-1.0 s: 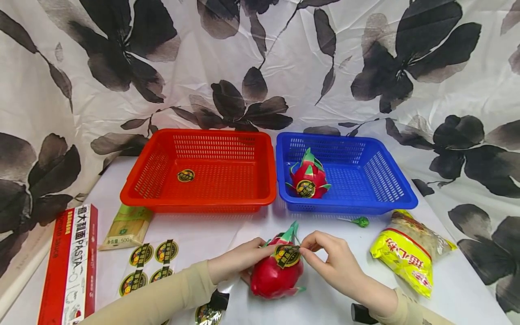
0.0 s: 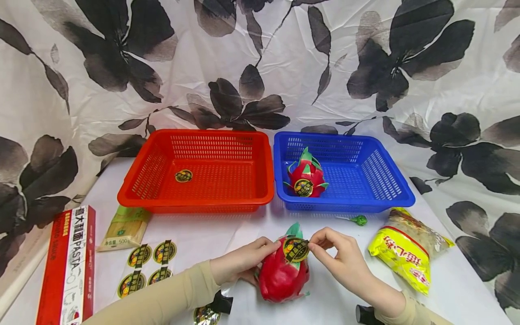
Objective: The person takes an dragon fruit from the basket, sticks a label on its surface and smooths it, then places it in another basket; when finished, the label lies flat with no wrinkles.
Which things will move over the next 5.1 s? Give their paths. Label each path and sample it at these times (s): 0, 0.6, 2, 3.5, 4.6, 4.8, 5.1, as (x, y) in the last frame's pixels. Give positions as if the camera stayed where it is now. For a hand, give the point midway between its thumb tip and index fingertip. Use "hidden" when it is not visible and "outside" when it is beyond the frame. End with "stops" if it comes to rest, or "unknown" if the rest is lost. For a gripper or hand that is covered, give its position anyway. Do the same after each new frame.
red dragon fruit with green leaves: (284, 274) (293, 277) (287, 268) (267, 221) stops
round black and gold label: (296, 250) (296, 249) (297, 234) (282, 242) stops
left hand: (271, 248) (274, 258) (271, 247) (249, 203) stops
right hand: (301, 243) (302, 242) (304, 229) (289, 237) (287, 235) stops

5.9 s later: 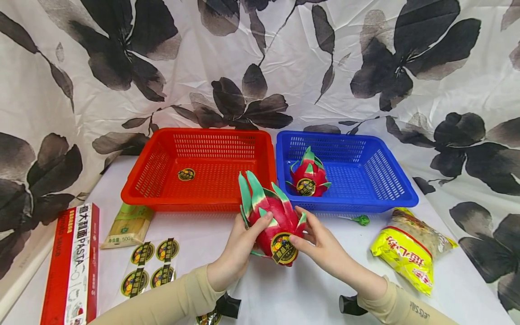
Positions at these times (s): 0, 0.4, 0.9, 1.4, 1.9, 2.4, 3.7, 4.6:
left hand: (259, 208) (260, 210) (266, 215) stops

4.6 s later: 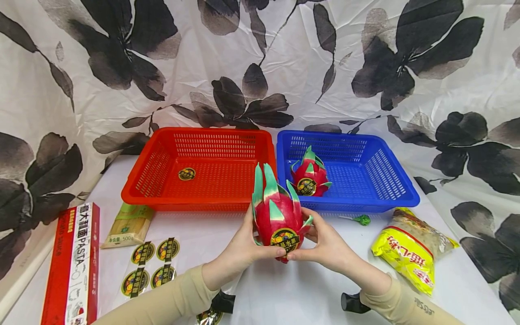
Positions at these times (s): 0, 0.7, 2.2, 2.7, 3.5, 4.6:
red dragon fruit with green leaves: (279, 219) (278, 220) (279, 221) (279, 220) (286, 219) (289, 219)
round black and gold label: (284, 242) (283, 243) (284, 244) (284, 244) (295, 242) (298, 243)
right hand: (285, 229) (281, 225) (287, 223) (289, 220) (293, 217) (292, 214)

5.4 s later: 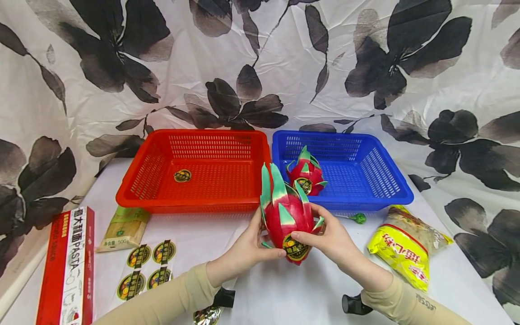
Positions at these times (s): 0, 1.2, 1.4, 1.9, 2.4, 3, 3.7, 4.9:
red dragon fruit with green leaves: (288, 219) (309, 205) (312, 203) (325, 193) (334, 187) (347, 175) (359, 164) (346, 174)
round black and gold label: (297, 246) (310, 235) (314, 233) (327, 221) (333, 213) (345, 195) (355, 177) (344, 186)
left hand: (271, 220) (276, 213) (277, 214) (287, 205) (289, 202) (286, 197) stops
right hand: (291, 217) (312, 205) (315, 203) (328, 192) (335, 185) (347, 171) (361, 161) (347, 173)

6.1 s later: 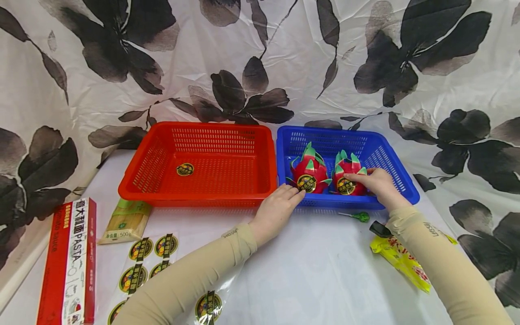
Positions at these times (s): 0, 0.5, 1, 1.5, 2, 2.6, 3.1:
right hand: (349, 174) (349, 175) (348, 176) (346, 174) (349, 172) (345, 172) (331, 185)

